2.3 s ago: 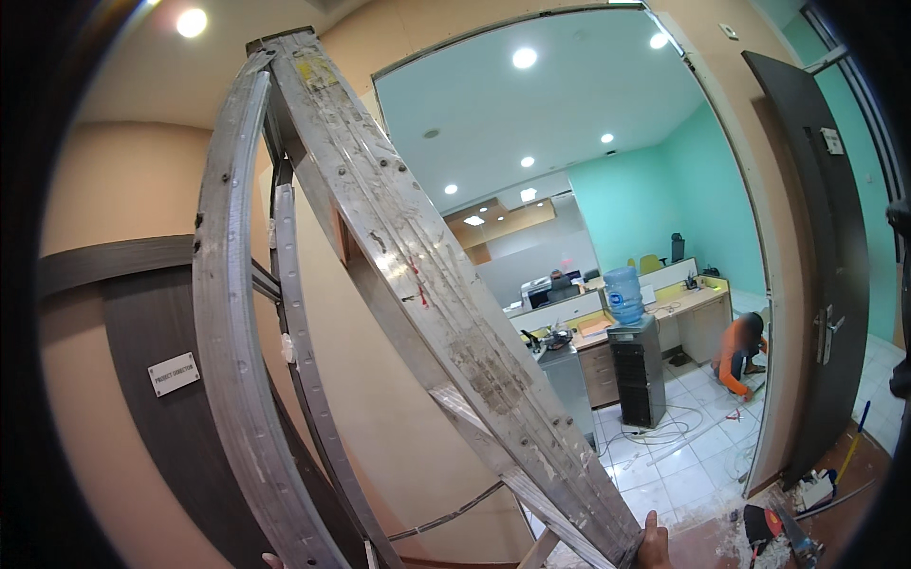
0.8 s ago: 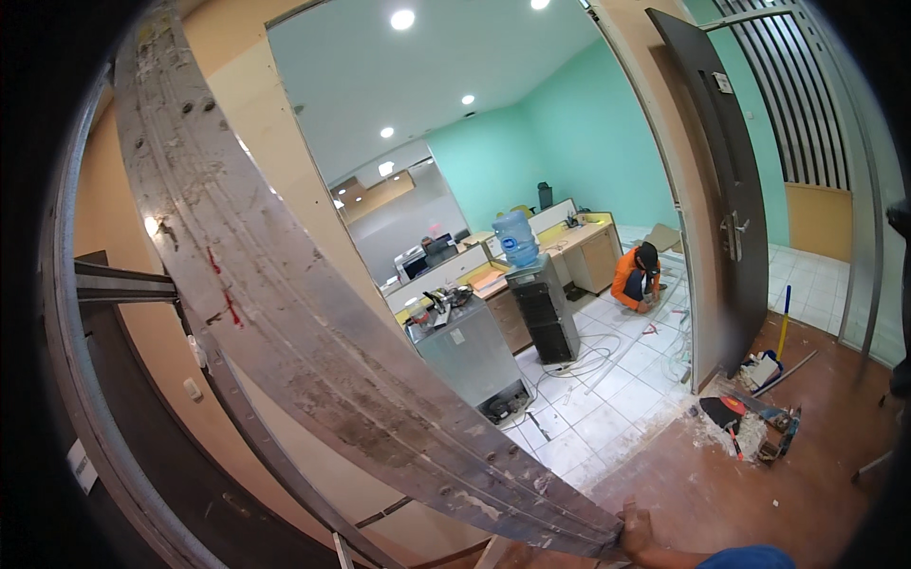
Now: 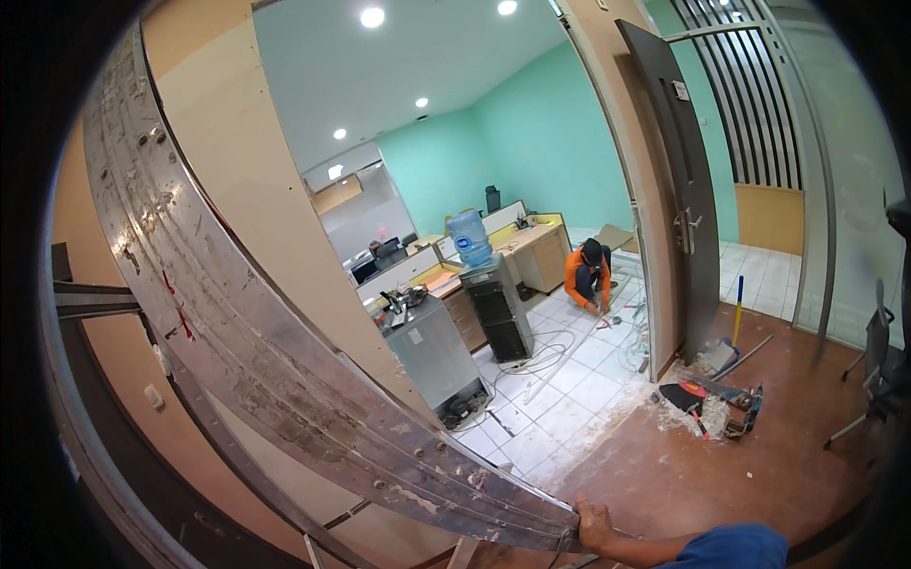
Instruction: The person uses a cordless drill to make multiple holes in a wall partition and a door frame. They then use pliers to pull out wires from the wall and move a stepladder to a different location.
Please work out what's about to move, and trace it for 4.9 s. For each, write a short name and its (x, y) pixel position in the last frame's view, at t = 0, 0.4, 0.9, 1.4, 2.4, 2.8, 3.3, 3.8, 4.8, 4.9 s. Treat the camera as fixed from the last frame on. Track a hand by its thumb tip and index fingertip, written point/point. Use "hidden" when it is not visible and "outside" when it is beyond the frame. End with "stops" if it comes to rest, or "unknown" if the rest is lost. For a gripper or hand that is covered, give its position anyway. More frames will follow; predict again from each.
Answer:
aluminium stepladder: (263, 413) (264, 437) (309, 477) (404, 500) (515, 508) (498, 502) (502, 467) (566, 370) hidden hidden
left hand: outside outside outside outside (507, 528)/outside (493, 542)/outside (505, 502)/(472, 556) (535, 350)/(512, 359) (601, 253)/(600, 252) (608, 248)/(607, 247)
right hand: (579, 498)/(571, 516) (585, 507)/(580, 516) (587, 518)/(587, 537) (691, 474)/(680, 495) (753, 445)/(748, 462) (725, 436)/(726, 449) (739, 413)/(747, 423) (713, 377)/(720, 387) (700, 377)/(700, 391) (702, 376)/(700, 392)

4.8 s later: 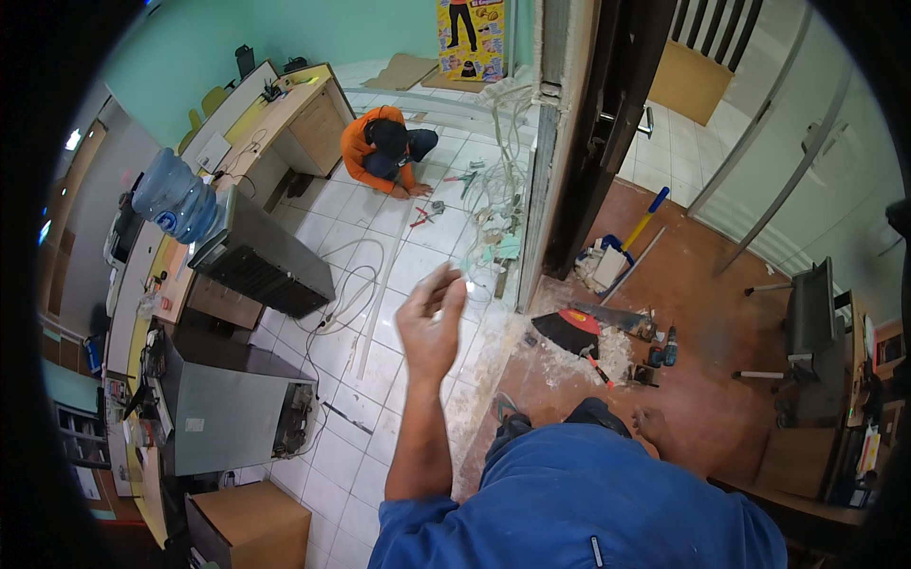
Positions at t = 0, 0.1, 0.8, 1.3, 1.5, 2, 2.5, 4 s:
left hand: (461, 284)/(447, 264) (481, 270)/(469, 249) (556, 106)/(542, 104) (553, 106)/(536, 92) (555, 107)/(540, 90) (555, 98)/(545, 99) (552, 95)/(549, 104) (540, 210)/(519, 200)
right hand: (638, 408)/(636, 420) (642, 411)/(637, 425) (667, 439)/(662, 452) (669, 431)/(666, 441) (670, 428)/(667, 438) stops

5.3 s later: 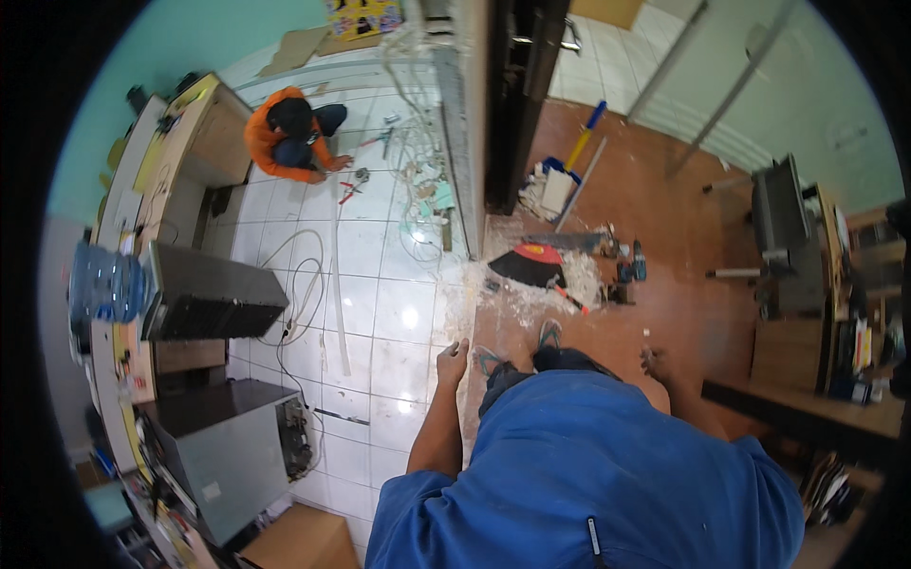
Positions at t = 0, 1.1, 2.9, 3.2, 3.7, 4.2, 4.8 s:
red-handled tin snips: (350, 191) (350, 191) (350, 191) (350, 191) (357, 195) (354, 212) (306, 198)
left hand: (466, 342)/(455, 344) (497, 342)/(477, 341) (322, 309)/(327, 327) (337, 271)/(330, 283) (334, 282)/(329, 292) (334, 288)/(327, 296) (298, 229)/(318, 207)
right hand: (645, 348)/(642, 358) (645, 308)/(643, 319) (345, 199)/(360, 203) (353, 208)/(360, 206) (365, 201)/(361, 194) (356, 217)/(365, 223) (320, 205)/(311, 209)

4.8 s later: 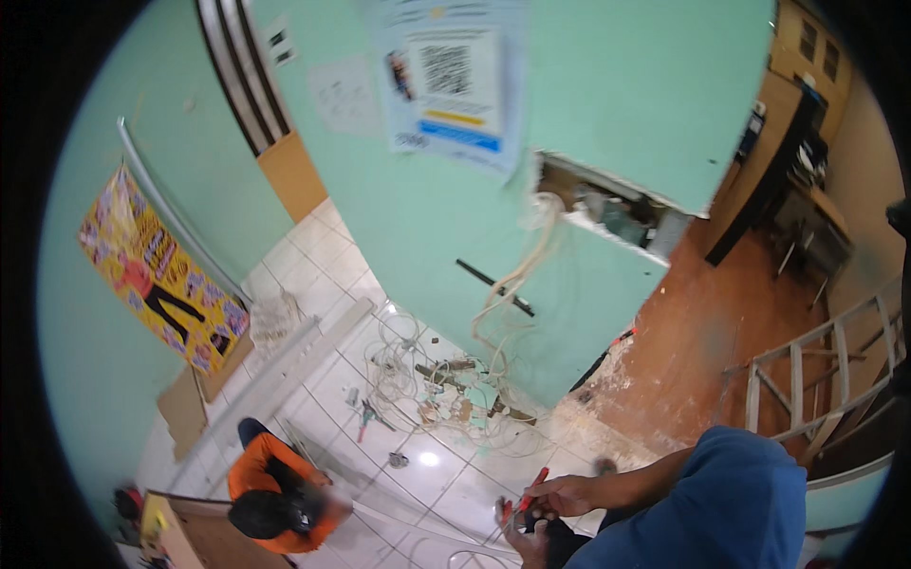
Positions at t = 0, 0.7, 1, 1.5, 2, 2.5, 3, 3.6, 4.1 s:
red-handled tin snips: (527, 499) (735, 373) (716, 384) (713, 337) (741, 232) (739, 215) (750, 202) (753, 199) (739, 215)
left hand: (548, 523)/(500, 502) (720, 375)/(698, 360) (705, 371)/(684, 366) (724, 359)/(668, 335) (671, 237)/(599, 207) (673, 240)/(593, 205) (673, 245)/(601, 205) stops
right hand: (529, 491)/(523, 504) (740, 395)/(710, 361) (706, 417)/(681, 386) (699, 354)/(682, 361) (728, 259)/(722, 274) (716, 233)/(721, 260) (728, 227)/(751, 248) (752, 239)/(753, 247) (744, 256)/(736, 258)

